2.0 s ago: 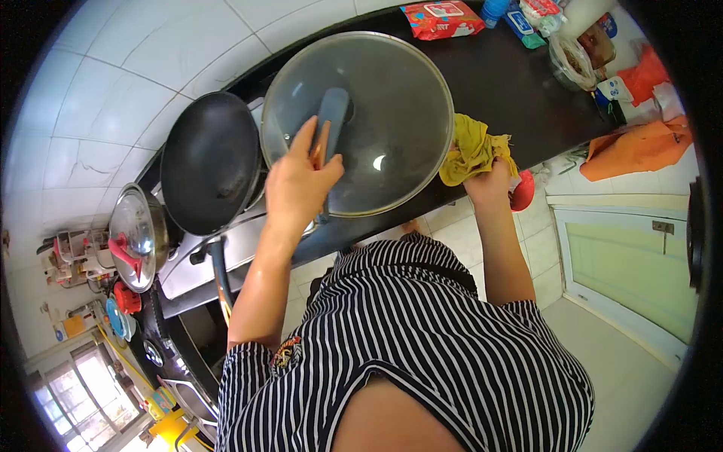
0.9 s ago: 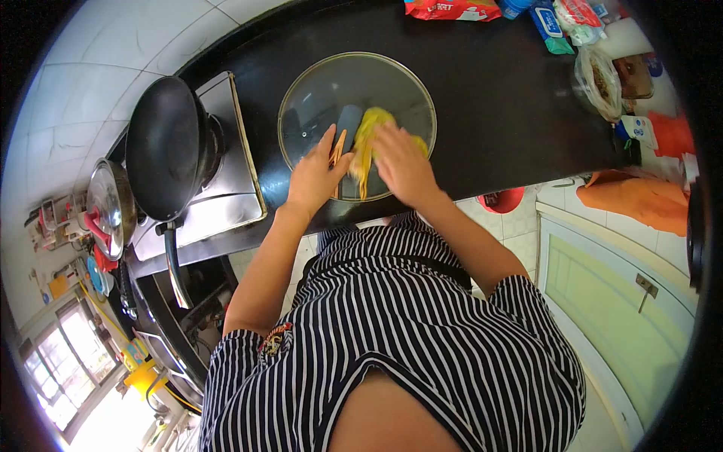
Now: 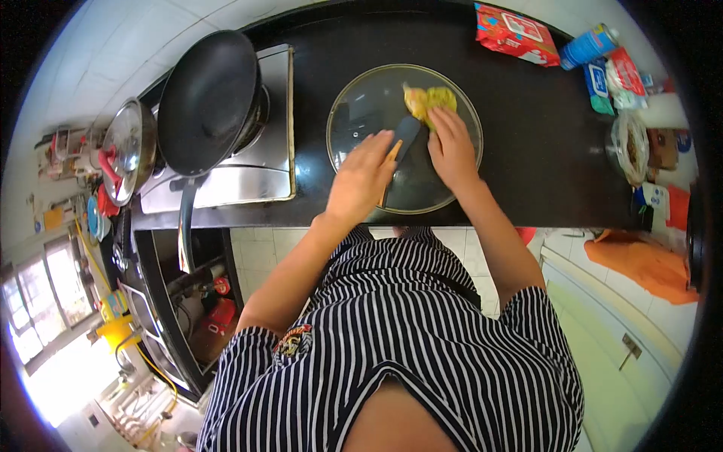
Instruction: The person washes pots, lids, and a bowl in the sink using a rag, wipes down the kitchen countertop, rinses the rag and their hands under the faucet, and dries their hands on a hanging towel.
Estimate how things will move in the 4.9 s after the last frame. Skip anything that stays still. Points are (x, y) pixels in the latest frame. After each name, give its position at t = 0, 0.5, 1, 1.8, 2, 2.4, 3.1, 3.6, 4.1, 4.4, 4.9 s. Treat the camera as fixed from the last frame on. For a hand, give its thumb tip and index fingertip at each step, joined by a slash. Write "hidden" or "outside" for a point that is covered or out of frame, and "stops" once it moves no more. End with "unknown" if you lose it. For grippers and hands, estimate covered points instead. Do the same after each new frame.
glass lid with gray handle: (404, 138) (404, 143) (404, 144) (402, 140) (407, 142) (405, 141) (409, 141) (410, 141) (405, 139) (389, 134) (394, 134)
yellow rag: (429, 103) (394, 100) (434, 175) (441, 109) (458, 179) (358, 100) (447, 191) (434, 197) (459, 108) (357, 84) (313, 150)
left hand: (392, 161)/(387, 131) (402, 171)/(402, 141) (401, 169)/(401, 140) (403, 165)/(399, 134) (404, 166)/(402, 134) (406, 167)/(404, 136) (411, 159)/(408, 134) (407, 163)/(406, 133) (398, 163)/(403, 135) (390, 163)/(394, 147) (394, 165)/(395, 150)
right hand: (435, 132)/(434, 112) (404, 109)/(391, 98) (444, 192)/(444, 185) (451, 127)/(446, 105) (470, 194)/(467, 172) (369, 96)/(351, 95) (398, 195)/(389, 179) (401, 218)/(396, 208) (473, 113)/(462, 104) (371, 82)/(357, 82) (316, 143)/(311, 144)

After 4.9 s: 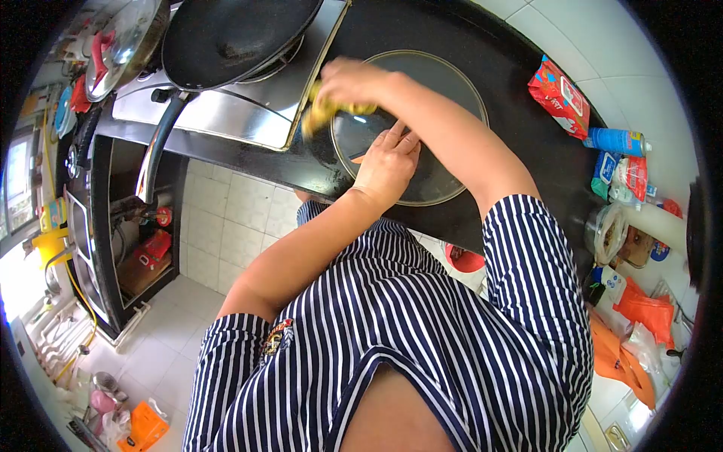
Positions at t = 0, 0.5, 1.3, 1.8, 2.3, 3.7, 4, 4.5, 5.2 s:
glass lid with gray handle: (410, 128) (412, 128) (456, 114) (237, 9) stops
steel lid with red handle: (122, 45) (122, 45) (122, 45) (122, 45) (122, 45) outside (466, 133) (454, 147) (446, 143)
yellow rag: (325, 110) (480, 147) (498, 224) (485, 204) (472, 201) (483, 217) (505, 239) (455, 168) (489, 110)
left hand: (408, 160)/(415, 146) (401, 153)/(426, 118) (414, 118)/(416, 53) (204, 12)/outside (213, 19)/outside unknown
right hand: (332, 103)/(325, 103) (487, 138)/(495, 140) (508, 223)/(506, 215) (498, 204)/(495, 195) (486, 199)/(481, 186) (499, 218)/(494, 203) (518, 244)/(516, 230) (435, 189)/(444, 175) (490, 128)/(495, 110)

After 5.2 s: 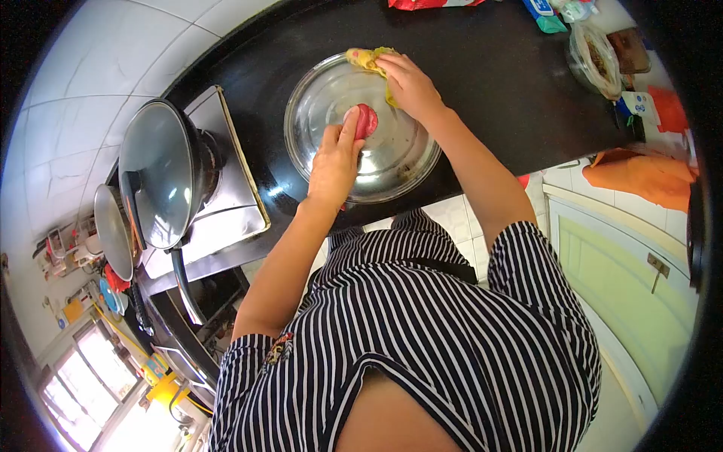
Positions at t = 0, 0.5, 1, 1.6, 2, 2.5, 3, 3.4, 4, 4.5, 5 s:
steel lid with red handle: (364, 127) (359, 126) (355, 129) (367, 129) (360, 129) (354, 125) (348, 128) (346, 127) (351, 126) (364, 113) (360, 118)
yellow rag: (374, 64) (322, 104) (287, 152) (293, 159) (394, 65) (297, 137) (383, 185) (360, 99) (316, 111) (321, 129) (392, 70)
left hand: (361, 142)/(355, 109) (359, 145)/(352, 111) (356, 146)/(348, 116) (363, 157)/(361, 130) (364, 148)/(358, 113) (346, 137)/(348, 105) (336, 141)/(337, 106) (330, 147)/(307, 115) (279, 171)/(301, 163) (294, 161)/(320, 154) (315, 157)/(294, 141)
right hand: (390, 77)/(379, 59) (356, 101)/(336, 99) (294, 156)/(287, 172) (309, 169)/(305, 176) (403, 82)/(393, 67) (302, 178)/(294, 155) (385, 213)/(377, 207) (388, 123)/(373, 115) (306, 160)/(293, 148) (312, 157)/(294, 143) (420, 59)/(412, 42)

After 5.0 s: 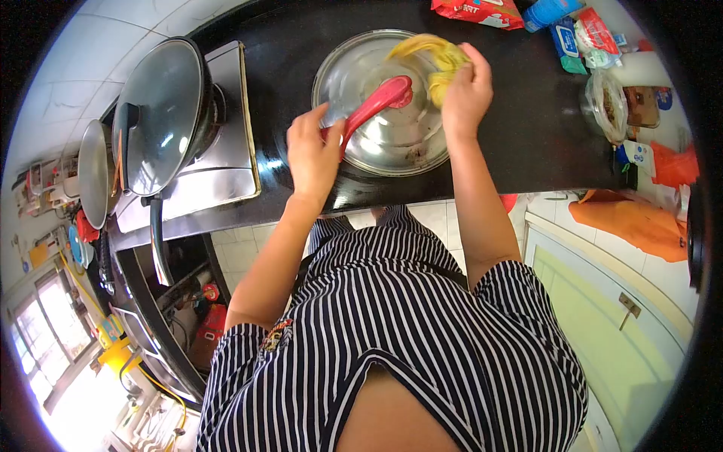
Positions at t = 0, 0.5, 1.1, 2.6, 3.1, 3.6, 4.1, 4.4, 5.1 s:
steel lid with red handle: (386, 103) (396, 105) (328, 51) (101, 165) (95, 173) (94, 179) stops
yellow rag: (437, 64) (378, 174) (536, 173) (391, 132) (280, 169) (506, 154) (348, 95) (391, 11) (416, 81)
left hand: (341, 126)/(322, 106) (380, 111)/(372, 91) (338, 95)/(350, 68) (83, 177)/(79, 179) (76, 179)/(70, 176) (54, 215)/(41, 216) (87, 221)/(74, 201) (273, 290)/(271, 273) (286, 320)/(283, 309)
right hand: (466, 62)/(463, 46) (378, 166)/(373, 137) (553, 162)/(554, 143) (399, 137)/(411, 114) (271, 205)/(265, 190) (499, 158)/(514, 152) (339, 116)/(331, 98) (365, 14)/(374, 2) (417, 103)/(409, 83)

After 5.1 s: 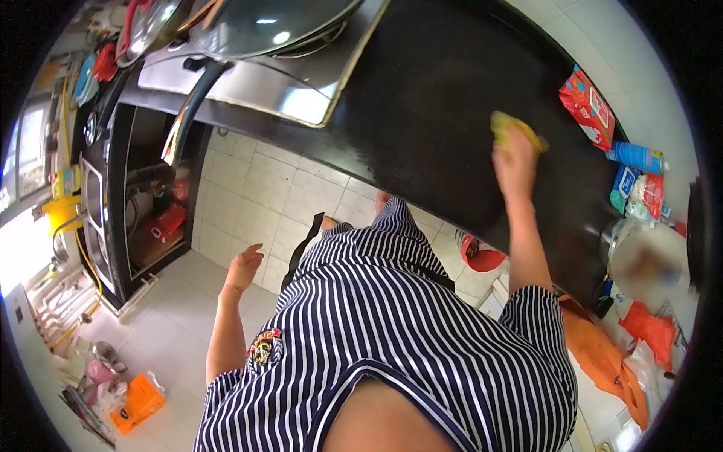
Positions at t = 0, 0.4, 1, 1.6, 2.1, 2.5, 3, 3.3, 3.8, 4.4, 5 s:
yellow rag: (514, 130) (467, 197) (174, 306) (144, 337) (137, 302) (122, 329) (113, 319) (111, 293) (83, 240) (70, 220) (84, 188)
left hand: (257, 258)/(259, 245) (254, 303)/(255, 294) (167, 300)/(173, 279) (191, 276)/(191, 269) (107, 301)/(114, 294) (100, 317)/(94, 310) (114, 324)/(112, 307) (104, 295)/(107, 282) (81, 254)/(85, 243) (74, 233)/(74, 232) (83, 246)/(87, 242)
right hand: (502, 146)/(508, 127) (449, 194)/(462, 183) (163, 306)/(151, 297) (147, 341)/(146, 335) (126, 282)/(130, 299) (116, 296)/(114, 309) (116, 327)/(110, 321) (109, 289)/(103, 287) (73, 221)/(76, 223) (59, 201)/(61, 201) (83, 188)/(83, 183)

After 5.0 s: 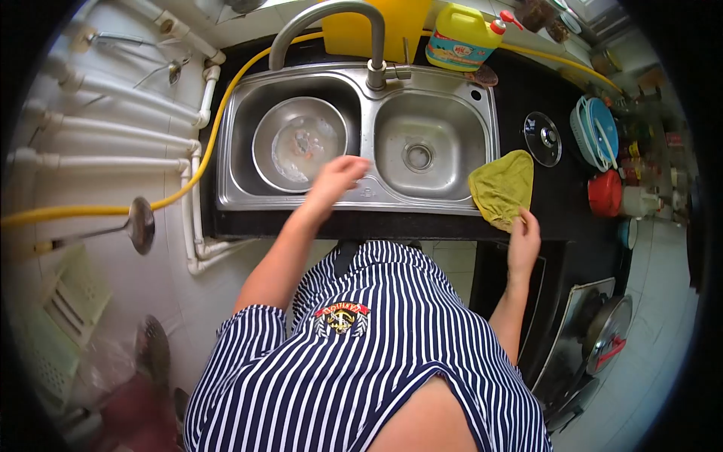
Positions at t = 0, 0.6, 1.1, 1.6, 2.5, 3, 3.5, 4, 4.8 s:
yellow rag: (503, 189) (503, 183) (438, 143) (284, 136) (301, 143) (286, 159) (281, 140) (278, 145) (283, 138)
left hand: (364, 163)/(367, 164) (278, 150)/(281, 147) (291, 153)/(291, 151) (276, 162)/(280, 168) (276, 137)/(289, 147) (288, 135)/(299, 140) (274, 136)/(290, 136) (272, 140)/(287, 143) (277, 126)/(285, 128)
right hand: (517, 218)/(520, 208) (492, 198)/(503, 190) (447, 130)/(441, 120) (292, 167)/(284, 150) (304, 130)/(307, 124) (282, 129)/(288, 127) (267, 138)/(275, 141) (263, 146)/(274, 141) (282, 123)/(289, 122)

